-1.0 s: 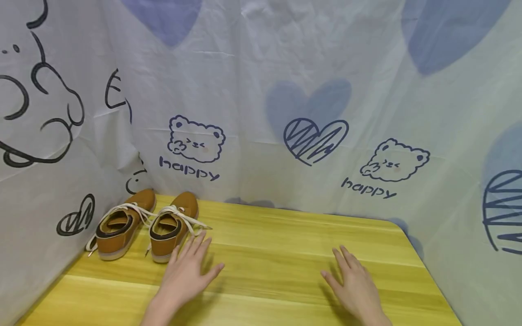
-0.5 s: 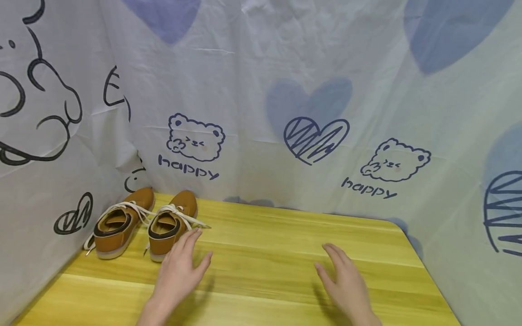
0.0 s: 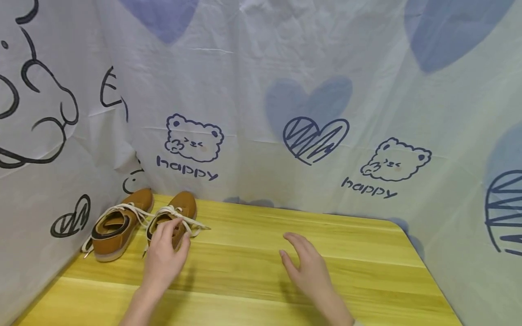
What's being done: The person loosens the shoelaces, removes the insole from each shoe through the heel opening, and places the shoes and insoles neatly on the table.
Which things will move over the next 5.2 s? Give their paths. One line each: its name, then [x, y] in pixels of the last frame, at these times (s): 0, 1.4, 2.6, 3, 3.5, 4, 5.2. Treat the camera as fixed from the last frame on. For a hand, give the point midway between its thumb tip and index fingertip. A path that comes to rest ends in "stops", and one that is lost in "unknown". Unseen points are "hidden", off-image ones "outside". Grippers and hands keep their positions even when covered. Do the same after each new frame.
brown leather shoe: [172, 221] [169, 227] [184, 236] [198, 240] [216, 243] [236, 252] [279, 274]
white shoelace: [174, 213] [172, 214] [185, 221] [196, 226] [215, 232] [234, 240] [268, 269]
left hand: [188, 223] [158, 218] [174, 228] [191, 235] [215, 242] [239, 254] [261, 261]
right hand: [279, 239] [176, 233] [190, 243] [209, 245] [231, 247] [253, 252] [299, 264]

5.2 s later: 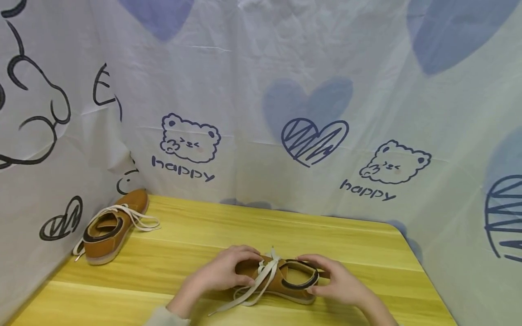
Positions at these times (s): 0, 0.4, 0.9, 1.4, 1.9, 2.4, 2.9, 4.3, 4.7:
right hand: [297, 268] [301, 270] [290, 247] [273, 249] [273, 254] [275, 254] [276, 249] [279, 240] [281, 237]

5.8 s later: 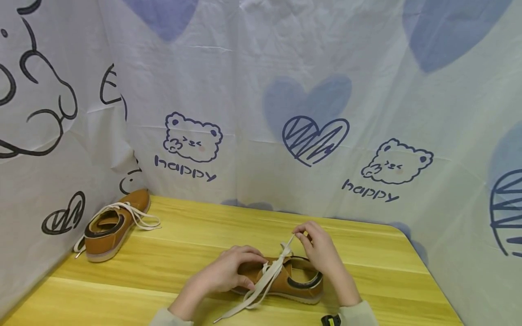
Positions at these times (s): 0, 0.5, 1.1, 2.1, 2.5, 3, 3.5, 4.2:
white shoelace: [276, 266] [277, 265] [279, 263] [281, 261] [283, 257] [284, 256] stops
right hand: [292, 230] [297, 227] [302, 225] [313, 222] [318, 221] [323, 220] [327, 220] [335, 219]

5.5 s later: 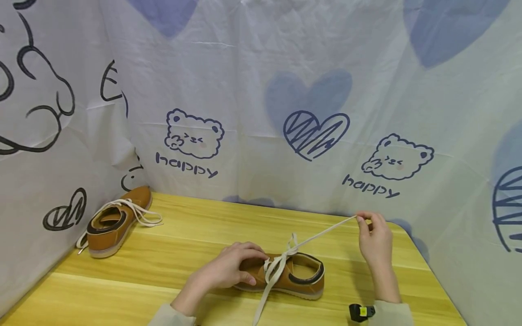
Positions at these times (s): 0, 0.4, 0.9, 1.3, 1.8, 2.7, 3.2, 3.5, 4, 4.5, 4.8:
white shoelace: [292, 251] [293, 249] [294, 249] [295, 249] [296, 249] [298, 248] [300, 248] [300, 248] stops
right hand: [352, 213] [355, 211] [360, 211] [363, 211] [369, 211] [380, 212] [382, 212] [382, 213] [388, 212] [394, 212] [399, 213]

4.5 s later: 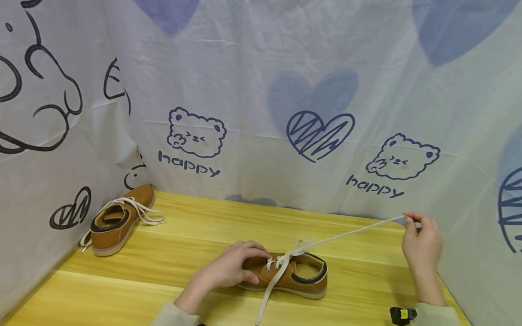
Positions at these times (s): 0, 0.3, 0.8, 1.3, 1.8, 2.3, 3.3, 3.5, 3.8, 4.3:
white shoelace: [305, 248] [306, 248] [308, 248] [310, 248] [310, 248] [312, 250] [303, 255] [301, 254] [295, 254] [287, 256]
right hand: [399, 213] [403, 214] [413, 216] [422, 217] [427, 216] [442, 217] [390, 212] [366, 214] [334, 222] [310, 237]

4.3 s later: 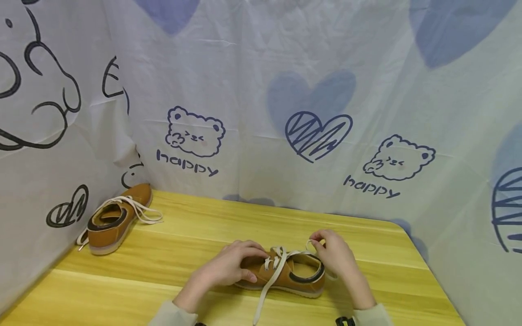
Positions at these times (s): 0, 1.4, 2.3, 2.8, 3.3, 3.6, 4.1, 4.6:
white shoelace: [285, 255] [276, 261] [272, 260] [274, 260] [274, 260] [275, 260] [279, 257] [279, 258]
right hand: [308, 237] [277, 251] [278, 248] [281, 253] [280, 253] [280, 250] [286, 242] [283, 241]

